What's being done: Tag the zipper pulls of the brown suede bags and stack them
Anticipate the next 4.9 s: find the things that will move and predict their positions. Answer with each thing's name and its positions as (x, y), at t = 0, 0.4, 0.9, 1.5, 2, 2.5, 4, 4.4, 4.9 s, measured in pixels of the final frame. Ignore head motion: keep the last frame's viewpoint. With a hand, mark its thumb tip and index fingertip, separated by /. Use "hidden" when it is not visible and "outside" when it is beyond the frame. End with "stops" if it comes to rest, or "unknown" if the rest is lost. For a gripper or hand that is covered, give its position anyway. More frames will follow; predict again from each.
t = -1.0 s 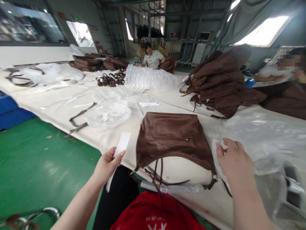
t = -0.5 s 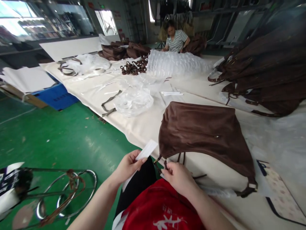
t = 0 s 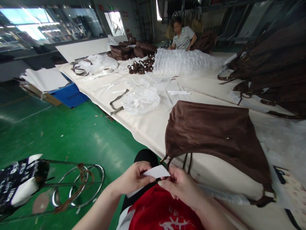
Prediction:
brown suede bag: (214, 134) (213, 133) (213, 133) (210, 131) (208, 131) (208, 131) (213, 131) stops
white paper sleeve: (146, 177) (147, 186) (151, 168) (149, 168) (140, 175) (144, 174) (126, 198) (124, 196) (127, 195)
left hand: (155, 181)/(151, 180) (161, 176)/(153, 178) (164, 158)/(161, 166) (158, 156)/(157, 161) (145, 173)/(143, 178) (148, 174)/(147, 177) (152, 166)/(143, 176) (152, 163)/(142, 172) (154, 162)/(147, 171)
right hand: (160, 180)/(163, 180) (161, 183)/(164, 188) (177, 182)/(175, 184) (168, 178)/(168, 176) (173, 151)/(173, 152) (170, 153)/(169, 153) (163, 158)/(157, 154) (164, 160)/(158, 157) (164, 151)/(162, 149)

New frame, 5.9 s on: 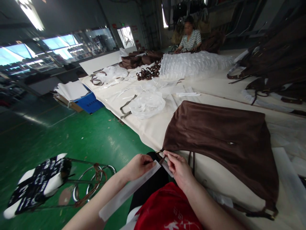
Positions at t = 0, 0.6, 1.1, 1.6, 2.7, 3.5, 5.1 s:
brown suede bag: (220, 133) (220, 132) (220, 132) (220, 132) (217, 131) (218, 130) (211, 133)
white paper sleeve: (130, 189) (142, 183) (145, 180) (145, 181) (165, 155) (152, 179) (168, 158)
left hand: (158, 163)/(148, 170) (163, 155)/(157, 163) (164, 153)/(158, 162) (164, 153)/(163, 159) (163, 152)/(164, 157) (163, 152)/(162, 157) (171, 157)/(166, 164)

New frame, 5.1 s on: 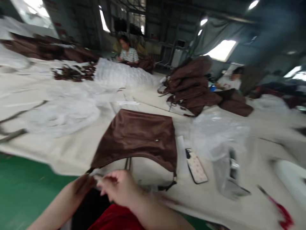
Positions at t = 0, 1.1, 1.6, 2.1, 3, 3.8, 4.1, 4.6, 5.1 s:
white paper sleeve: (96, 179) hidden hidden outside outside outside (96, 194) (96, 193) outside
piece of clear tape: hidden (248, 191) (247, 205) (193, 198) (95, 184) hidden hidden hidden hidden
right hand: (102, 181)/(102, 186) (256, 195)/(253, 196) (246, 204)/(245, 207) unknown

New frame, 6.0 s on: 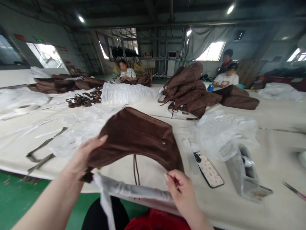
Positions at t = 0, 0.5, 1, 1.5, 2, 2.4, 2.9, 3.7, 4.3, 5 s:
brown suede bag: (136, 139) (131, 148) (137, 167) (131, 157) (131, 154) (131, 154) (132, 155) (129, 158) (122, 159) (125, 157)
white paper sleeve: (106, 201) (115, 204) (180, 221) hidden hidden hidden outside stops
white paper sleeve: (190, 157) (192, 155) (196, 150) (159, 152) (131, 184) (96, 209) (85, 228) (95, 205) (96, 214) (106, 213)
left hand: (107, 137)/(111, 139) (162, 146)/(162, 145) (108, 149)/(99, 145) (105, 145)/(104, 145) (126, 153)/(123, 162) (115, 175)/(111, 178) (115, 187)/(110, 187) (108, 181)/(107, 185) (109, 200)/(106, 209) (108, 212)/(107, 221)
right hand: (166, 178)/(168, 187) (197, 171)/(197, 164) (198, 169)/(197, 165) (168, 175)/(164, 168) unknown

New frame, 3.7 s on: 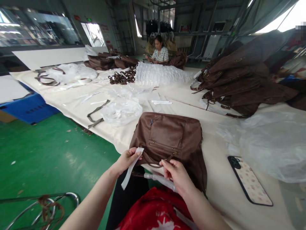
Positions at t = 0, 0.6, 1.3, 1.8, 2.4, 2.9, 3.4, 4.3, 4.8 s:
brown suede bag: (168, 141) (168, 140) (167, 139) (168, 141) (173, 143) (176, 141) (176, 141) (173, 141) (170, 139)
white paper sleeve: (131, 167) (134, 175) (143, 177) (153, 169) (147, 180) (156, 175) (160, 170) (171, 158) (173, 154)
left hand: (142, 153)/(140, 155) (146, 170)/(142, 175) (146, 179)/(144, 185) (156, 169)/(155, 174) (160, 169)/(154, 177) (167, 161)/(159, 171) (170, 157)/(162, 165) (175, 152)/(173, 158) (171, 152)/(172, 156)
right hand: (163, 160)/(161, 165) (178, 157)/(178, 157) (178, 151)/(180, 154) (166, 161)/(165, 163) (167, 163)/(167, 172) (179, 166)/(179, 150) (178, 164)/(178, 152) (177, 162)/(176, 154) (174, 152)/(173, 157)

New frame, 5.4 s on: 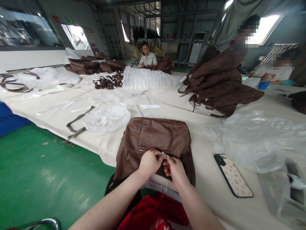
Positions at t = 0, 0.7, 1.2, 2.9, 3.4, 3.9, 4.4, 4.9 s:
white paper sleeve: (163, 157) (164, 157) (135, 177) hidden (145, 182) (143, 189) (141, 191) (144, 189)
piece of clear tape: hidden hidden hidden (305, 204) (261, 188) (223, 175) (163, 162) (163, 162)
left hand: (162, 155)/(163, 159) (162, 155)/(162, 159) (163, 165)/(165, 160) unknown
right hand: (165, 154)/(164, 160) (164, 156)/(164, 162) (165, 157)/(166, 162) outside unknown

